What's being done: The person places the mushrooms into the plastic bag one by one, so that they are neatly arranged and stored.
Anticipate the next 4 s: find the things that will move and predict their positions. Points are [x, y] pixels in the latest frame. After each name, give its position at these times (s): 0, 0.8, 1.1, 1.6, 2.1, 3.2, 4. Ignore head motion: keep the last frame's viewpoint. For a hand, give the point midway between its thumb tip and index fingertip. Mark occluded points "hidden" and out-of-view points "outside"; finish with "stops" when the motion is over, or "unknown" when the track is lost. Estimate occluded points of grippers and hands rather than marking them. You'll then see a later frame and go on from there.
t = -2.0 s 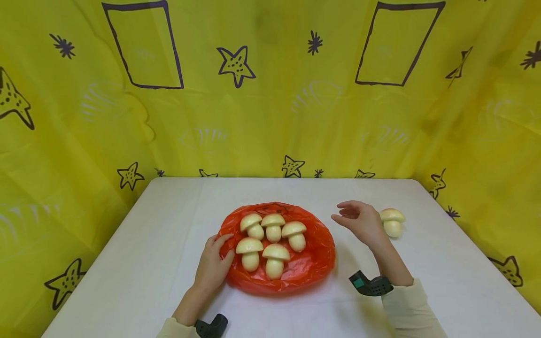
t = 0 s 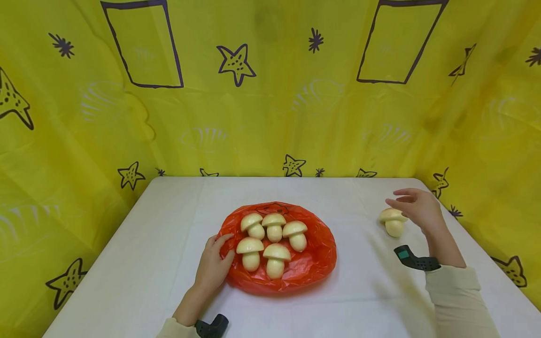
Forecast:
cream-colored toy mushroom: [393, 222] [393, 222] [393, 222] [390, 222] [390, 222] [379, 226] [371, 232]
right hand: [395, 198] [398, 208] [397, 211] [392, 215] [389, 216] [377, 216] [369, 221]

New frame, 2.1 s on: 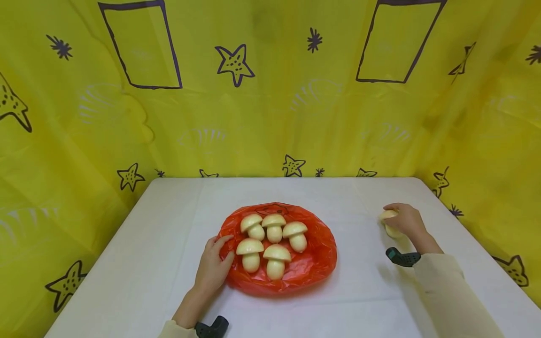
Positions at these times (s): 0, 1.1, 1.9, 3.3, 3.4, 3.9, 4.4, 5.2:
cream-colored toy mushroom: [391, 223] [380, 227] [371, 232] [331, 236] [326, 238] [315, 242] [304, 250] [299, 257]
right hand: [389, 216] [377, 216] [369, 221] [329, 228] [323, 229] [310, 234] [301, 243] [296, 250]

